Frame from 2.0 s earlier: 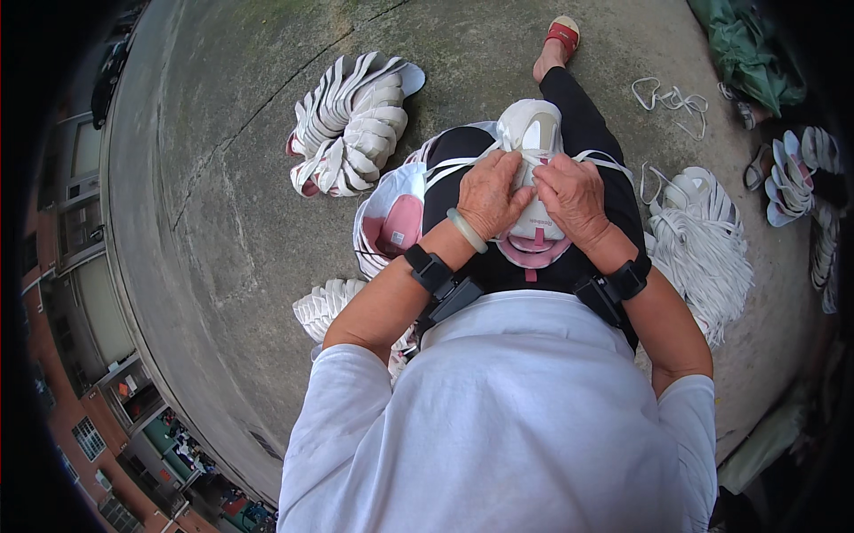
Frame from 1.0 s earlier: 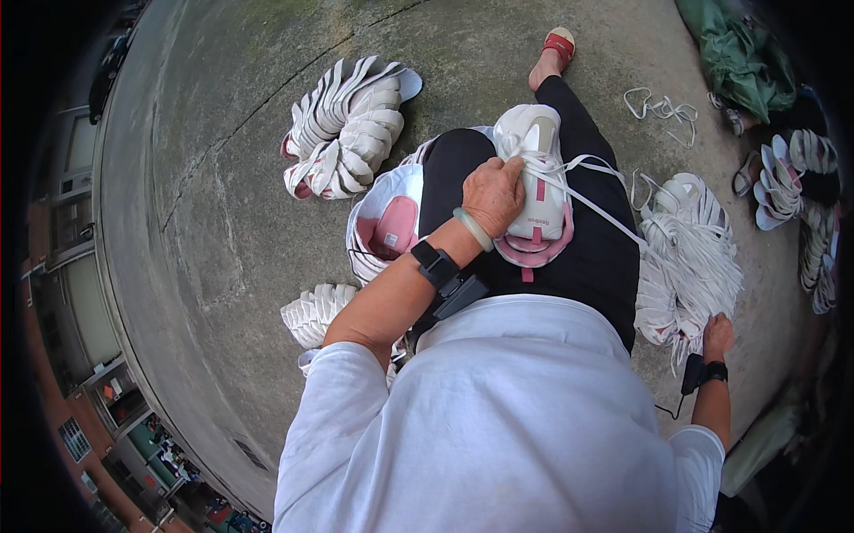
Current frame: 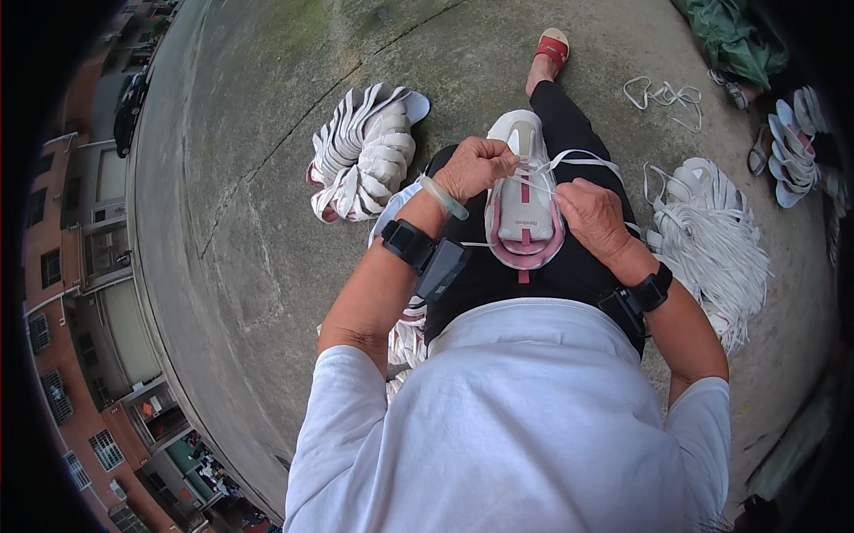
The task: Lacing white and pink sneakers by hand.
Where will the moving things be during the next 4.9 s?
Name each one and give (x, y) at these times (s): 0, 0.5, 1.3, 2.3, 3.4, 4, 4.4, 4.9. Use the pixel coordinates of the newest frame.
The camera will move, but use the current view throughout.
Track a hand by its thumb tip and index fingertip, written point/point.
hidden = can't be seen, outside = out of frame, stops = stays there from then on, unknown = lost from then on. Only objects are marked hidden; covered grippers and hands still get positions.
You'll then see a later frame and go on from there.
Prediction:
white shoelace: (534, 175) (534, 180) (542, 166) (542, 170) (509, 182) (527, 175) stops
left hand: (516, 162)/(515, 169) (506, 152)/(507, 167) (528, 188)/(532, 176) (538, 192)/(538, 184) (292, 292)/(291, 290) (503, 186)/(498, 176) (516, 188)/(506, 180) (516, 191)/(504, 188)
right hand: (562, 200)/(564, 197) (659, 259)/(662, 252) (548, 205)/(553, 176) (551, 195)/(553, 188) (569, 197)/(573, 193) (550, 182)/(561, 178) (576, 145)/(571, 130) (561, 179)/(570, 183)

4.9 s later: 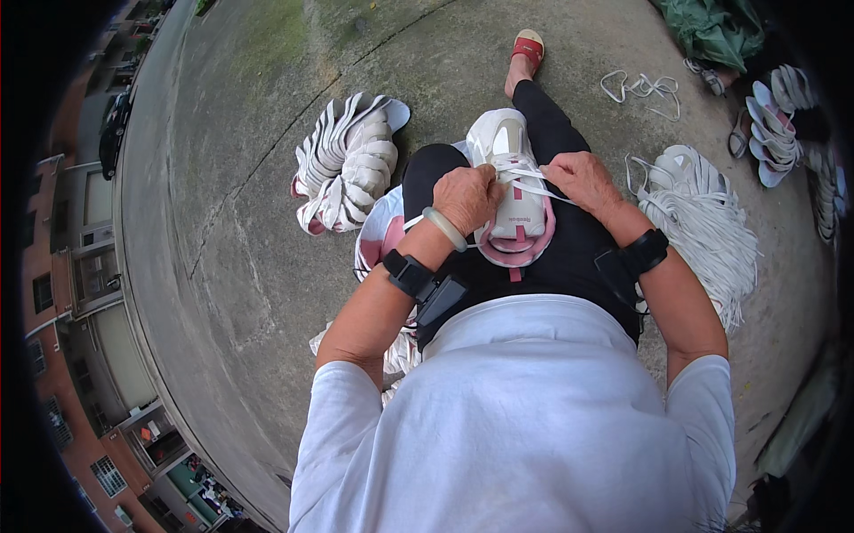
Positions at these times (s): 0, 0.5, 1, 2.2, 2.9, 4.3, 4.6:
white shoelace: (516, 173) (508, 168) (499, 174) (503, 177) (507, 181) (512, 185) (502, 178)
left hand: (500, 188)/(488, 186) (490, 184)/(483, 184) (417, 210)/(410, 217) (444, 225)/(428, 217) (498, 219)/(495, 192) (206, 277)/(207, 286) (388, 235)/(389, 244)
right hand: (545, 173)/(554, 177) (533, 173)/(541, 176) (523, 171)/(529, 165) (530, 200)/(535, 194) (560, 251)/(563, 250) (836, 226)/(837, 225) (630, 221)/(632, 226)

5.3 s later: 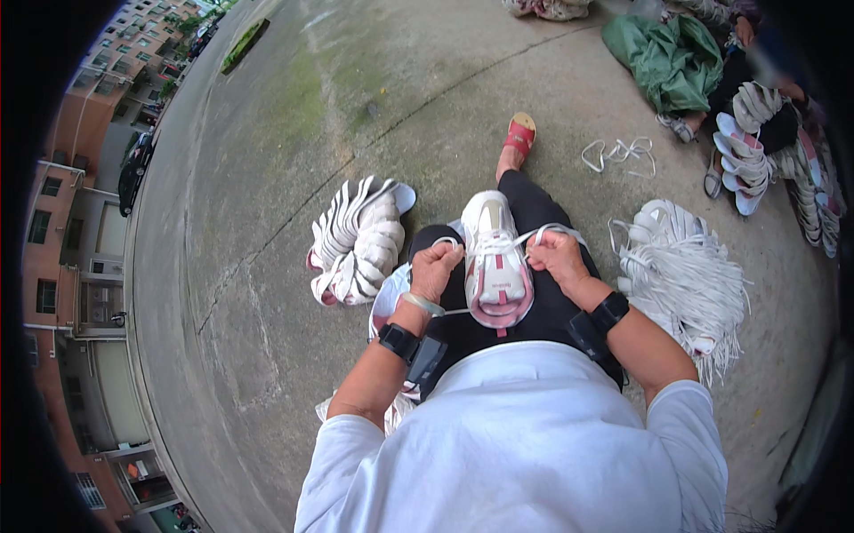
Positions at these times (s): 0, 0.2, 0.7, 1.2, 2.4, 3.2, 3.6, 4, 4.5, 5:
white shoelace: (495, 245) (494, 247) (495, 250) (495, 249) (491, 244) (488, 245) (514, 250) (503, 249) (499, 249) (512, 252)
left hand: (463, 248)/(465, 259) (463, 262)/(466, 271) (464, 262)/(467, 266) (467, 261)/(470, 260) (491, 261)/(472, 262) (485, 270)/(487, 251) (488, 271)/(487, 253) (463, 250)/(468, 234) (454, 238)/(454, 233) (490, 255)/(490, 247)
right hand: (529, 247)/(528, 248) (524, 246)/(522, 246) (523, 244)/(522, 243) (521, 247)/(522, 248) (506, 261)/(501, 251) (507, 267)/(508, 267) (689, 316)/(694, 319) (585, 277)/(580, 258) (550, 280)/(551, 277) (607, 298)/(607, 282)

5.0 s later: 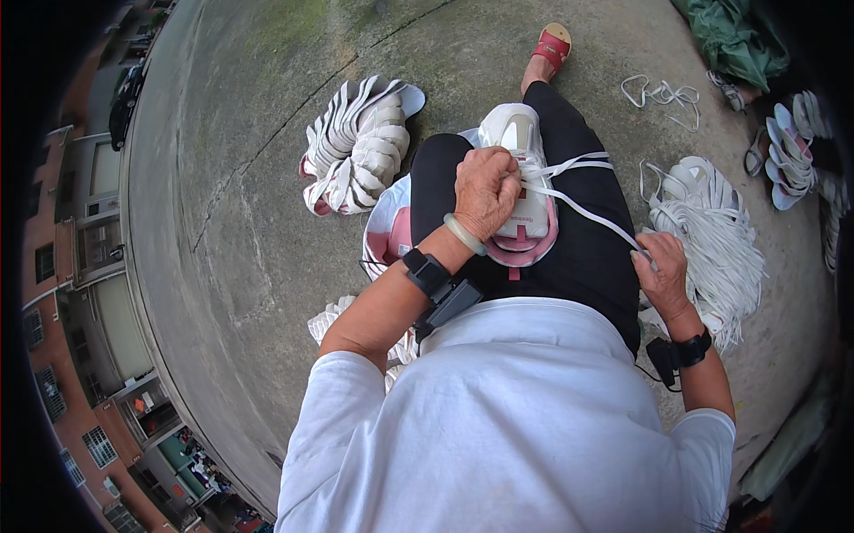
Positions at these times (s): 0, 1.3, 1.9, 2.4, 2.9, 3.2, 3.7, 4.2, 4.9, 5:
white shoelace: (539, 177) (539, 171) (515, 176) (522, 175) (522, 175) (528, 172) (516, 174) stops
left hand: (511, 177)/(513, 167) (514, 190)/(517, 183) (331, 245)/(325, 239) (497, 194)/(492, 183) (507, 191)/(502, 172) (521, 199)/(524, 184) (480, 179)/(486, 169) (465, 236)/(474, 229) (471, 238)/(487, 234) (460, 228)/(477, 224)
right hand: (639, 254)/(643, 237) (551, 202)/(549, 181) (545, 205)/(557, 183) (547, 177)/(552, 169) (541, 181)/(550, 185) (540, 180)/(550, 184) (539, 176)/(554, 180) (536, 175)/(550, 177) (547, 175)/(552, 166) (543, 175)/(546, 166)

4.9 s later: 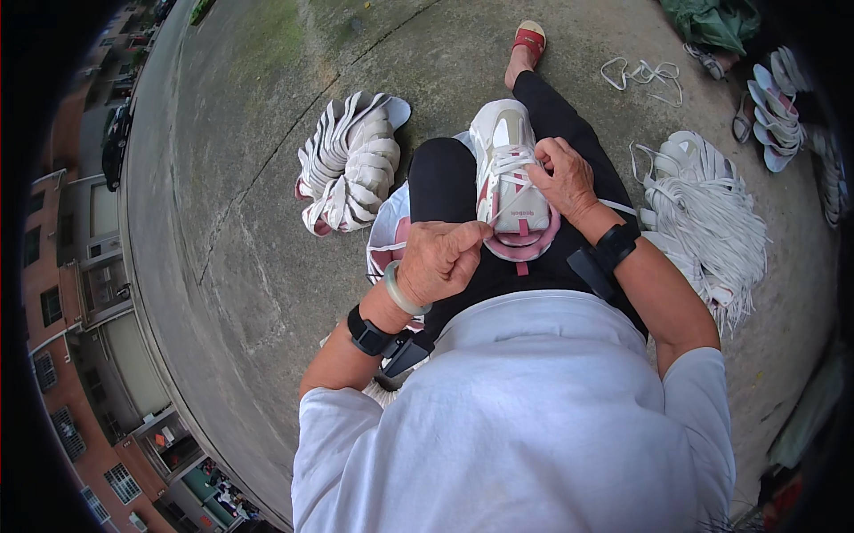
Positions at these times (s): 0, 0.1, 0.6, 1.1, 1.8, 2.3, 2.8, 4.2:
left hand: (467, 238)/(483, 233) (455, 229)/(472, 224) (450, 230)/(461, 225) (442, 217)/(442, 216) (439, 217)/(436, 212) (265, 255)/(263, 253) (397, 241)/(395, 260) (476, 180)/(478, 184)
right hand: (536, 168)/(540, 158) (532, 168)/(534, 158) (521, 169)/(526, 162) (524, 150)/(525, 148) (610, 199)/(610, 201) (772, 216)/(771, 206) (645, 223)/(644, 236) (542, 172)/(546, 169)

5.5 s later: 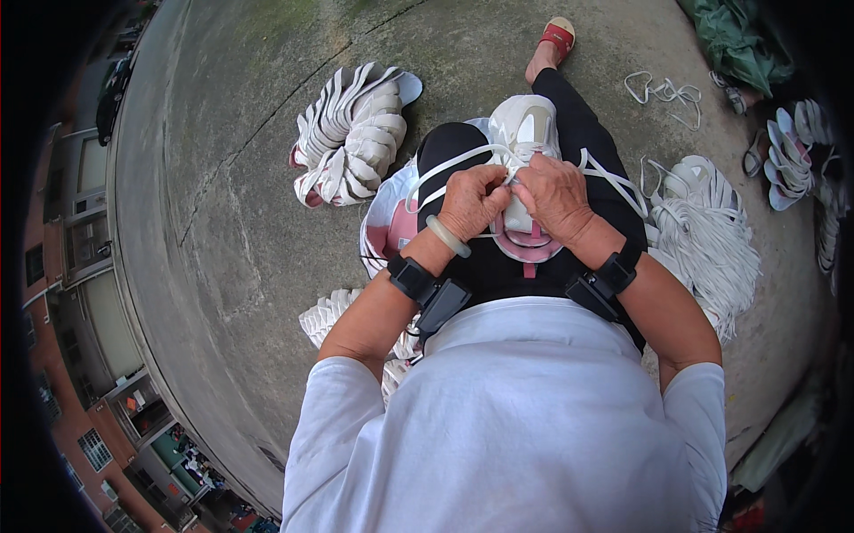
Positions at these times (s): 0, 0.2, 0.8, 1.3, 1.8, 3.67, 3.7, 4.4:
white shoelace: (514, 159) (512, 154) (541, 165) (549, 170) (546, 171) (559, 183) (559, 184) (538, 177)
left hand: (507, 191)/(506, 173) (510, 188)/(512, 173) (607, 219)/(597, 225) (521, 176)/(524, 169) (516, 198)/(520, 187) (534, 178)/(543, 162) (533, 179)/(543, 162) (425, 98)/(427, 97)
right hand: (522, 187)/(528, 185) (520, 186)/(523, 185) (635, 239)/(644, 248) (576, 214)/(590, 208) (553, 208)/(573, 203) (589, 205)/(590, 190) (584, 203)/(584, 183) (643, 218)/(643, 220)

